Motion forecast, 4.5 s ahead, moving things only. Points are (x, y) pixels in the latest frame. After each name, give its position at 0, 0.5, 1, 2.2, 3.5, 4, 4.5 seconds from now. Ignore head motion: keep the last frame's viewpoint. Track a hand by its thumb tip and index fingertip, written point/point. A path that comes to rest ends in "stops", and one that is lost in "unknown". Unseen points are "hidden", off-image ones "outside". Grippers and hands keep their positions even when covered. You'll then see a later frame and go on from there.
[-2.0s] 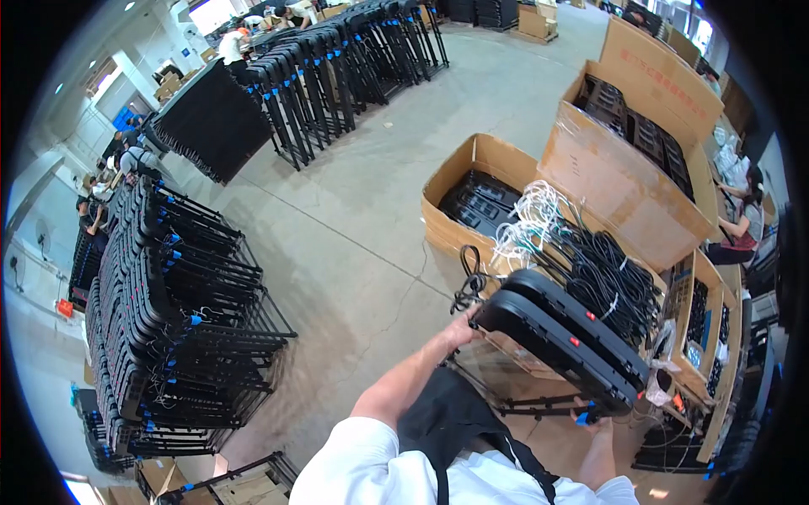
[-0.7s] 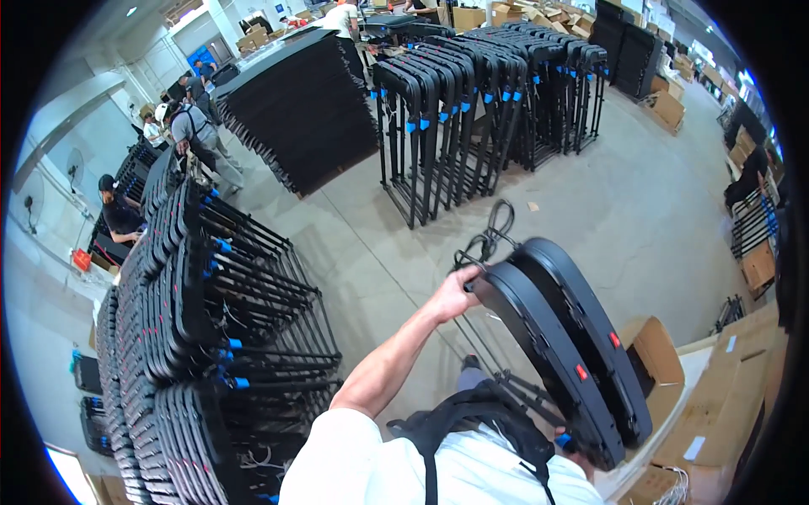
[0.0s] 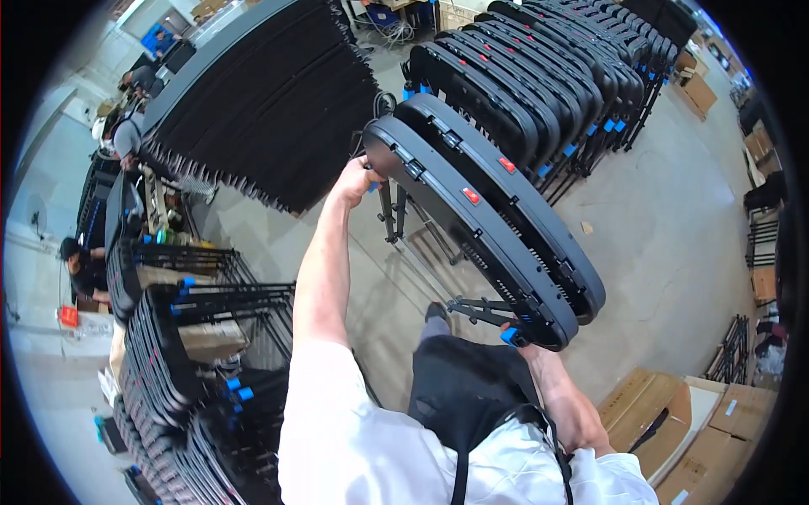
pair of black treadmill frames with consoles: (483, 221) (431, 164) (445, 161) hidden hidden hidden hidden
stack of black vented plastic covers: (650, 454) (650, 454) (650, 454) (650, 454) (629, 425) stops
left hand: (385, 178)/(387, 165) (370, 129)/(370, 119) (433, 319)/(426, 321) (643, 429)/(639, 424) (653, 406)/(650, 389) (652, 407)/(651, 391) (651, 412)/(648, 395)
right hand: (535, 303)/(525, 303) (491, 230)/(481, 225) (532, 425)/(530, 427) (597, 499)/(592, 495) (605, 455)/(592, 449) (608, 451)/(598, 445) (609, 454)/(599, 448)

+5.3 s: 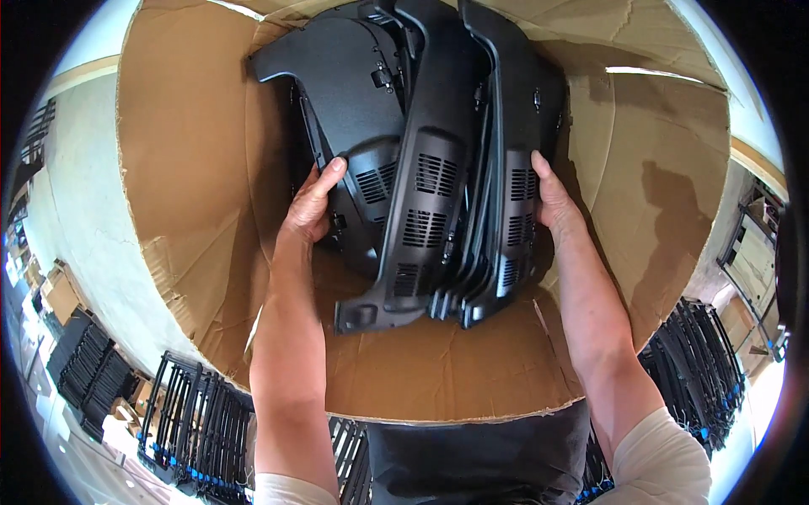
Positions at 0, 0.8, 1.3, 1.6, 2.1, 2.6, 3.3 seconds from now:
stack of black vented plastic covers: (423, 164) (418, 200) (393, 388) outside hidden hidden hidden
left hand: (342, 159)/(340, 155) (286, 222)/(291, 182) (243, 384)/(264, 303) outside unknown
right hand: (533, 150)/(501, 163) (567, 223)/(525, 211) (565, 392)/(529, 349) (550, 493)/(531, 469) unknown

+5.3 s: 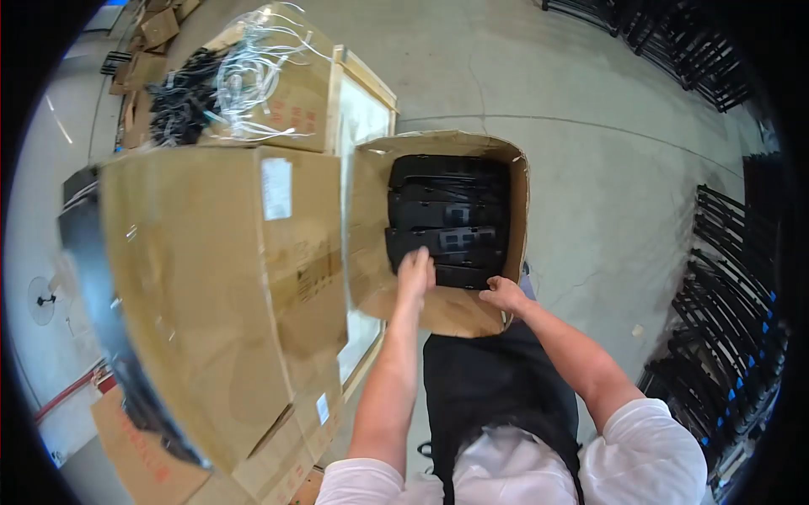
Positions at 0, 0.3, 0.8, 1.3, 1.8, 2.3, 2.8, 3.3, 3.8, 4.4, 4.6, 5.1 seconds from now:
stack of black vented plastic covers: (445, 242) (445, 242) (436, 241) (439, 238) (438, 238) (436, 238) (434, 240) (434, 241) (427, 244) (423, 257) (432, 267) (495, 224)
left hand: (433, 244)/(435, 252) (452, 283)/(454, 298) (431, 277)/(446, 281) (428, 279)/(445, 276) (421, 281)/(438, 275) (417, 281)/(430, 278) (428, 270)/(443, 259) (423, 268)/(436, 257) (416, 273)/(428, 261) (412, 296)/(423, 282) (412, 303)/(424, 285) (435, 288)/(457, 260)
right hand: (480, 295)/(488, 282) (475, 229)/(481, 210) (457, 229)/(464, 201) (453, 220)/(471, 201) (457, 227)/(465, 211) (456, 229)/(464, 222) (458, 224)/(460, 220) (455, 227)/(455, 221) (454, 227)/(452, 218) (460, 234)/(449, 224) (473, 237)/(458, 225) (507, 171)/(498, 186)

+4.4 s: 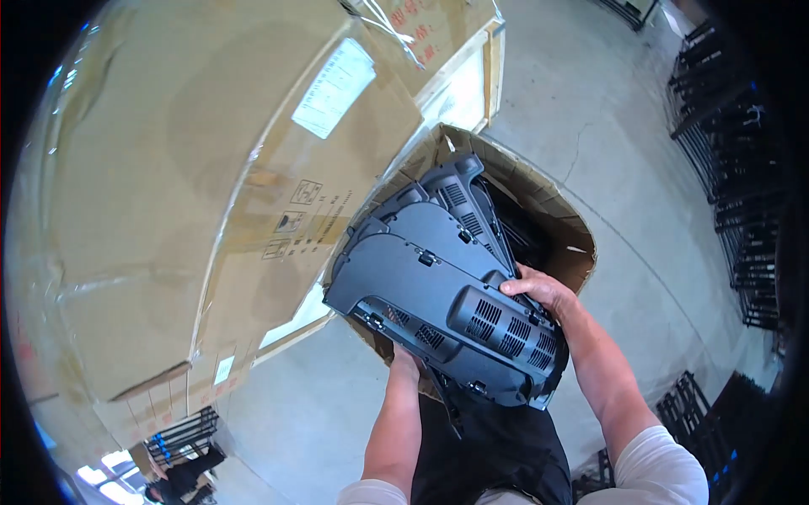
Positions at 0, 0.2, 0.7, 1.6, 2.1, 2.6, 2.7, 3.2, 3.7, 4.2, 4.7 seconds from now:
stack of black vented plastic covers: (445, 288) (450, 305) (543, 305) outside hidden hidden hidden hidden hidden hidden hidden
left hand: (395, 310)/(415, 302) (394, 322)/(417, 309) (439, 336)/(481, 318) unknown
right hand: (503, 291)/(489, 265) (517, 306)/(499, 275) (615, 272)/(583, 274) unknown

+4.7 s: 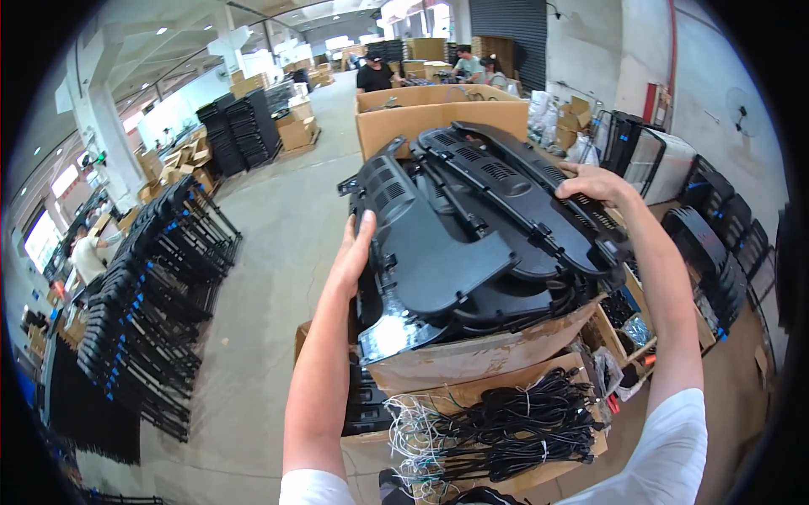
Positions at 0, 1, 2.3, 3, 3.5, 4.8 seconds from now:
single black vented plastic cover: hidden hidden hidden (455, 181) (402, 128) (423, 162)
left hand: (379, 215)/(362, 218) (393, 205)/(366, 208) (373, 213)/(356, 215) (409, 215)/(377, 210) (409, 218)/(381, 215) (402, 264)/(390, 267)
right hand: (566, 195)/(565, 169) (565, 217)/(560, 206) (526, 180)/(534, 159) (480, 221)/(487, 159) (386, 190)/(352, 159) (401, 211)/(375, 201)

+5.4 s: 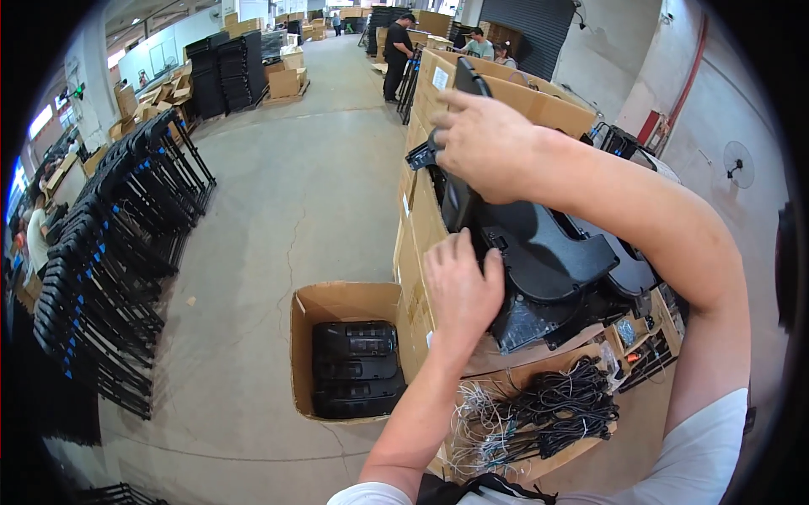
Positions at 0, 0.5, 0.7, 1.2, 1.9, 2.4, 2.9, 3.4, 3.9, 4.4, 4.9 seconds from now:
single black vented plastic cover: (461, 158) (447, 180) (447, 180) (447, 180) hidden hidden hidden hidden hidden hidden hidden
black tubular frame with blue clips: hidden hidden hidden hidden (676, 338) (676, 338) (684, 339) (691, 372) (664, 298) (601, 306) (596, 331)
left hand: (499, 253)/(468, 234) (492, 308)/(461, 263) (525, 316)/(512, 256) (602, 468)/(603, 453) (656, 430)/(654, 422) (702, 337)/(697, 334) (710, 342)/(705, 339) (714, 365)/(712, 364) (674, 336)/(671, 338) (583, 381)/(578, 385) (570, 390)/(558, 393)
right hand: (498, 177)/(476, 165) (665, 333)/(662, 314) (642, 409)/(641, 399) (593, 497)/(589, 491) (614, 486)/(608, 486) (665, 409)/(661, 408) (665, 382)/(659, 384) (669, 390)/(663, 389) (726, 363)/(720, 360) (689, 310)/(689, 313) (664, 342)/(662, 344)

